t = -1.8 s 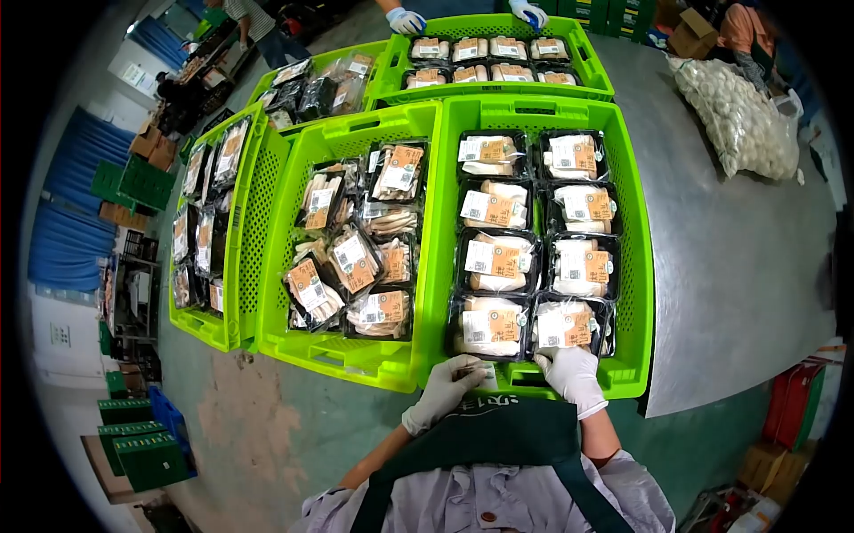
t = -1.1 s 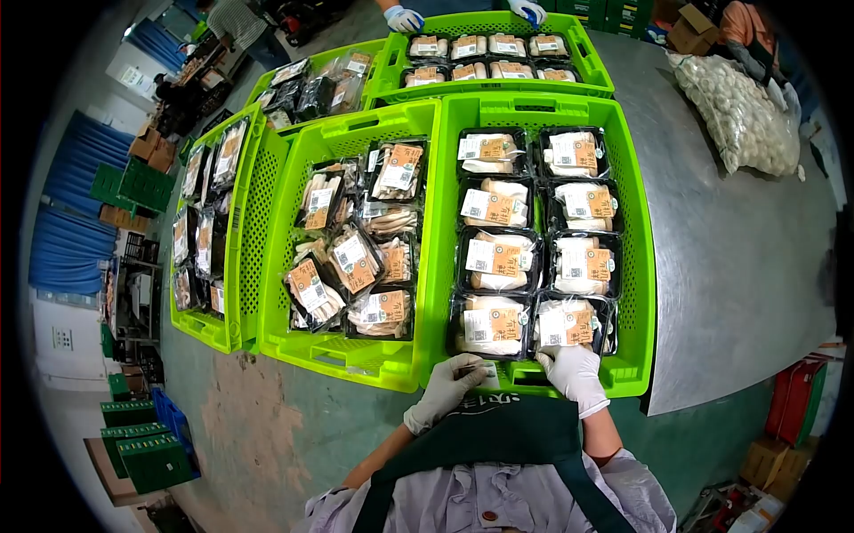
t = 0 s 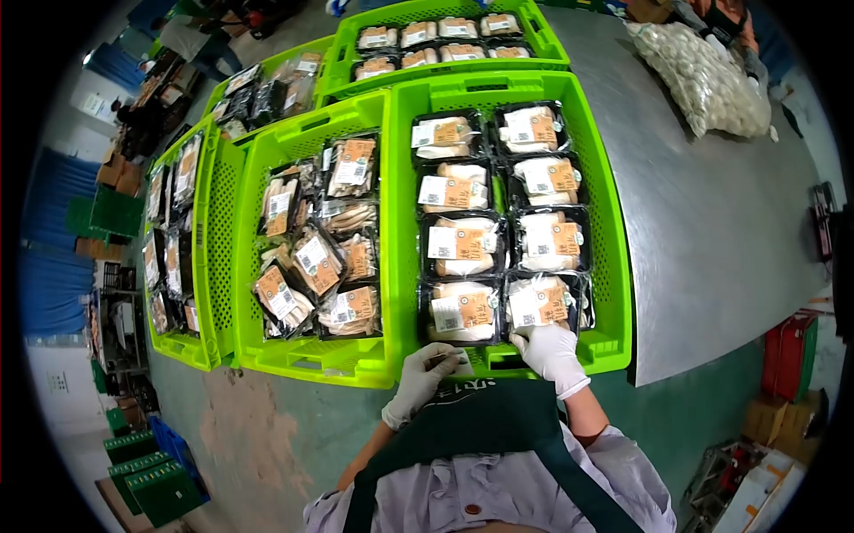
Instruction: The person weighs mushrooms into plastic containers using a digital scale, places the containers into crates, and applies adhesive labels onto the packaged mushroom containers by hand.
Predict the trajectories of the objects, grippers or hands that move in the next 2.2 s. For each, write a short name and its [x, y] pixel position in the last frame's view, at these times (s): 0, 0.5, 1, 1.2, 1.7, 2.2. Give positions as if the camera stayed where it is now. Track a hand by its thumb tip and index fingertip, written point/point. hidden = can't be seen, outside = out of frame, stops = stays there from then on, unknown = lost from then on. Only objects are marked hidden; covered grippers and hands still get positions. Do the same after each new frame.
right hand: [513, 339]/[518, 339] [513, 337]/[524, 343] [512, 339]/[520, 343] [512, 337]/[521, 340] [562, 315]/[574, 317] [566, 320]/[584, 303]

